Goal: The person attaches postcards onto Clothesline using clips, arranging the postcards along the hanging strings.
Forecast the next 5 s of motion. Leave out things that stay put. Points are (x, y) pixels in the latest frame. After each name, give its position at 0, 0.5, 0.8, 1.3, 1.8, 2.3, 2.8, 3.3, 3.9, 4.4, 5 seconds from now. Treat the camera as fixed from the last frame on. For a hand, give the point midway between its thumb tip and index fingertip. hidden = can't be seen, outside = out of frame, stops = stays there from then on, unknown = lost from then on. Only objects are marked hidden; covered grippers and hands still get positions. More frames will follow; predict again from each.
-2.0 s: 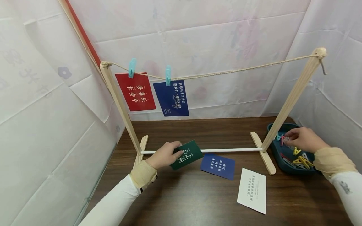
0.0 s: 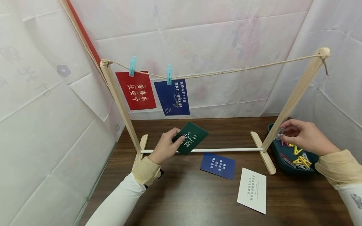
green postcard: (191, 138) (192, 134) (194, 133) (195, 131) (197, 128) (199, 124) (200, 121) (202, 118) (203, 115) (203, 113) (204, 110)
gray clip: (279, 134) (272, 131) (267, 128) (262, 123) (258, 120) (253, 115) (249, 109) (246, 103) (240, 97) (238, 91) (232, 84)
left hand: (179, 138) (181, 134) (182, 133) (183, 130) (185, 127) (186, 124) (188, 121) (189, 117) (190, 115) (190, 113) (191, 110)
right hand: (277, 134) (270, 132) (266, 128) (260, 124) (257, 121) (253, 116) (250, 110) (246, 104) (242, 98) (241, 92) (236, 86)

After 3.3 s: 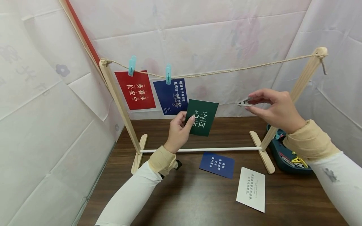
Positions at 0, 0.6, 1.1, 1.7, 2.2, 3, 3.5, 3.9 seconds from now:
green postcard: (201, 117) (202, 114) (202, 113) (203, 110) (204, 108) (204, 105) (204, 103) (203, 102)
gray clip: (244, 102) (239, 96) (237, 91) (231, 83) (227, 79) (219, 70) (213, 70) (208, 73)
left hand: (189, 117) (189, 114) (190, 112) (191, 109) (191, 108) (192, 105) stops
right hand: (245, 104) (240, 97) (239, 92) (235, 86) (230, 81) (222, 69) (213, 65) (207, 68)

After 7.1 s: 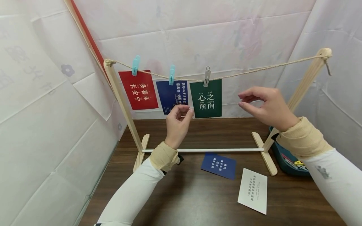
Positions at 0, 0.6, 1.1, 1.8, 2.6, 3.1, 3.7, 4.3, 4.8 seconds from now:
left hand: (186, 109) (188, 117) (191, 125) (196, 135) (203, 144) (208, 150) (213, 158) (215, 166) (216, 169)
right hand: (236, 101) (240, 111) (243, 119) (247, 126) (254, 129) (262, 131) (271, 134) (277, 137) (283, 139)

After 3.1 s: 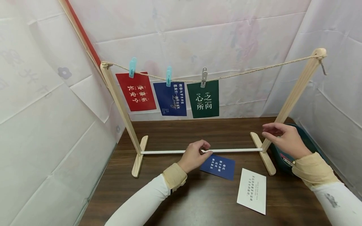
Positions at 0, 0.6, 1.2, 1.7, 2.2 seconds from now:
left hand: (207, 150) (212, 158) (214, 166) (215, 169) (213, 173)
right hand: (259, 131) (269, 133) (275, 136) (280, 138) (283, 140)

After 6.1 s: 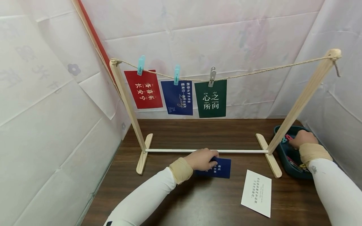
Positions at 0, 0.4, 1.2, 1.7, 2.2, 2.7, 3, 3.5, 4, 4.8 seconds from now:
blue postcard with four lines of white text: (216, 168) (218, 164) (224, 154) (227, 148) (230, 143) (231, 139) (231, 139) (232, 137) (234, 136) (235, 127)
red clip: hidden hidden hidden (291, 136) (296, 137) (298, 135) (299, 134) (297, 133) (287, 131) (279, 123)
left hand: (213, 163) (214, 160) (218, 150) (219, 144) (221, 140) (221, 135) (221, 135) (223, 132) (224, 129) (223, 122)

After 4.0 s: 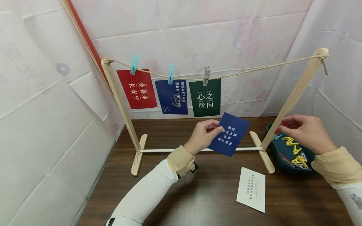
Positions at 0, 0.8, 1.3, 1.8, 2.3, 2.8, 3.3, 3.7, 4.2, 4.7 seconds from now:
blue postcard with four lines of white text: (228, 134) (229, 126) (231, 121) (233, 115) (235, 111) (237, 106) (239, 102) (239, 100) stops
red clip: (279, 129) (272, 120) (271, 113) (267, 104) (265, 94) (261, 82) (259, 74) (255, 71) (249, 68) (245, 70)
left hand: (218, 128) (218, 120) (218, 116) (220, 112) (221, 107) (224, 102) (225, 99) (226, 97) stops
right hand: (277, 126) (271, 119) (272, 112) (270, 102) (268, 91) (266, 80) (263, 70) (258, 66) (253, 62) (247, 62)

